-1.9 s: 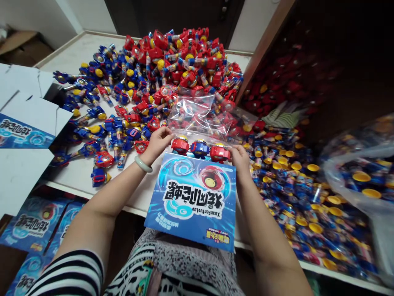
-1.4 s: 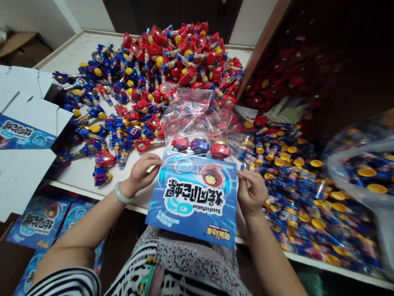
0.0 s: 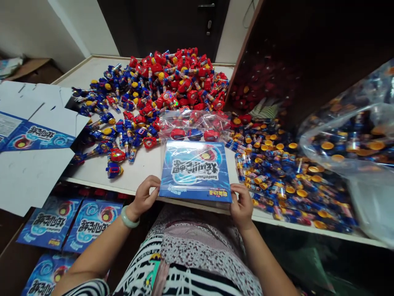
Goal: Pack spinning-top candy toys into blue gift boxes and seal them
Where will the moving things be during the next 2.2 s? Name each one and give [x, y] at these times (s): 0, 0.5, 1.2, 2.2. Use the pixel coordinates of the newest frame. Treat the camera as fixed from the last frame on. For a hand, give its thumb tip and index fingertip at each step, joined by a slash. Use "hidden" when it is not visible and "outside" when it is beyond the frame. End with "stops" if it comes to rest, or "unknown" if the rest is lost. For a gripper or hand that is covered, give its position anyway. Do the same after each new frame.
filled blue gift box: [195, 168] [197, 168] [196, 170] [194, 176]
clear plastic bag: [196, 153] [196, 155] [196, 160] [196, 181]
left hand: [159, 185]/[161, 187] [164, 178]/[163, 171] [160, 187]/[160, 191] [161, 200]/[160, 203]
right hand: [234, 194]/[230, 192] [225, 191]/[225, 177] [223, 190]/[220, 187] [225, 214]/[221, 215]

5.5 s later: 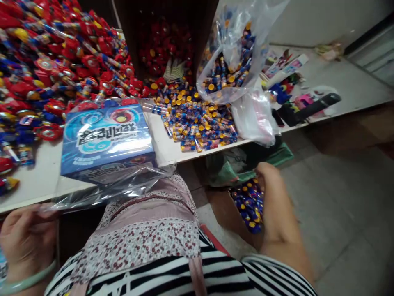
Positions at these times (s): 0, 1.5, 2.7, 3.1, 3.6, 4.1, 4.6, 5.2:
filled blue gift box: [108, 140] [108, 140] [108, 140] [108, 140] outside hidden outside outside
clear plastic bag: [110, 152] [118, 139] [122, 123] [123, 120] [41, 156] hidden outside outside
left hand: [48, 205]/[51, 203] [77, 189]/[78, 179] [85, 144]/[84, 144] [98, 161]/[103, 165] unknown
right hand: [249, 163]/[252, 167] [166, 164]/[166, 158] [161, 130]/[162, 131] [147, 157]/[144, 156] unknown

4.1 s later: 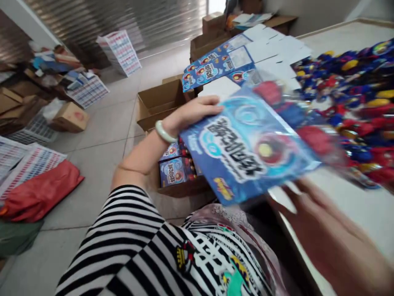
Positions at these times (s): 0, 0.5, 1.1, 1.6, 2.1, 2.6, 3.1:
filled blue gift box: [249, 144] [169, 155] [172, 165] [174, 163] [178, 168] stops
clear plastic bag: [255, 141] [169, 154] [173, 165] [175, 162] [180, 168] stops
foldable blue and white gift box: [240, 62] [240, 62] [240, 62] [240, 62] [240, 62] [246, 72] outside
left hand: [228, 109]/[217, 114] [167, 141]/[162, 141] [171, 153]/[166, 153] [187, 165]/[186, 156] [209, 142]/[208, 133] [271, 95]/[269, 85] unknown

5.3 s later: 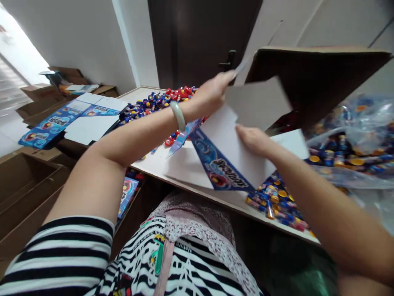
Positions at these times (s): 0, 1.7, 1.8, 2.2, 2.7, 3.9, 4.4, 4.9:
foldable blue and white gift box: [231, 144] [214, 160] [214, 161] [213, 164] [214, 165] hidden [209, 153] [207, 153]
right hand: [235, 123]/[238, 139] [225, 164]/[220, 164] [257, 145]/[251, 141] [219, 155]/[219, 136] [217, 152]/[226, 135] unknown

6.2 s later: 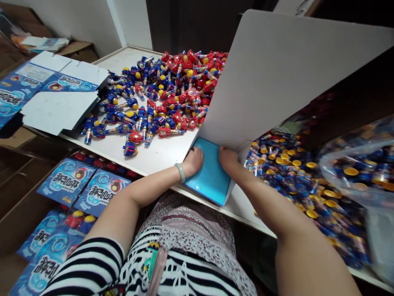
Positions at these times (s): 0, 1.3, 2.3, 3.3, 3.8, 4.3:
foldable blue and white gift box: [215, 160] [230, 155] stops
red spinning-top candy toy: [167, 132] [168, 131] [215, 139] [215, 138] [217, 138] [223, 133]
red spinning-top candy toy: hidden [188, 123] [254, 156] [249, 159] [240, 153] [225, 151]
left hand: [200, 154]/[201, 149] [167, 137]/[172, 130] [232, 129]/[223, 125] [231, 127]/[222, 124] [234, 128]/[226, 125] [231, 131]/[226, 128]
right hand: [225, 151]/[225, 147] [194, 120]/[190, 119] [243, 156]/[264, 142] [238, 161]/[257, 147] [228, 156]/[246, 143] [217, 154]/[228, 142]

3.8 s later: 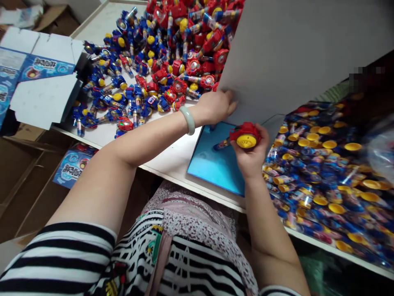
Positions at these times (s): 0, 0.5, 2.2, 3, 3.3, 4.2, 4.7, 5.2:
red spinning-top candy toy: [215, 118] [224, 110] [230, 116] [221, 119] stops
red spinning-top candy toy: [244, 137] [224, 135] [213, 137] stops
red spinning-top candy toy: hidden hidden [175, 108] [194, 146] [244, 153] [225, 160] [222, 167] [202, 153]
red spinning-top candy toy: hidden hidden hidden [173, 95] [173, 95] [172, 96] [154, 102] [164, 154]
left hand: [238, 102]/[228, 99] [234, 106]/[229, 103] [175, 108]/[174, 104] [199, 131]/[191, 138] [177, 106]/[174, 107] [175, 105]/[176, 94] [156, 102]/[155, 95] [170, 146]/[170, 147]
right hand: [229, 140]/[254, 122] [216, 139]/[230, 122] [223, 123]/[234, 104] [197, 164]/[201, 135] [221, 156]/[252, 137] [209, 163]/[233, 151] [211, 168]/[229, 158] [200, 171]/[219, 145]

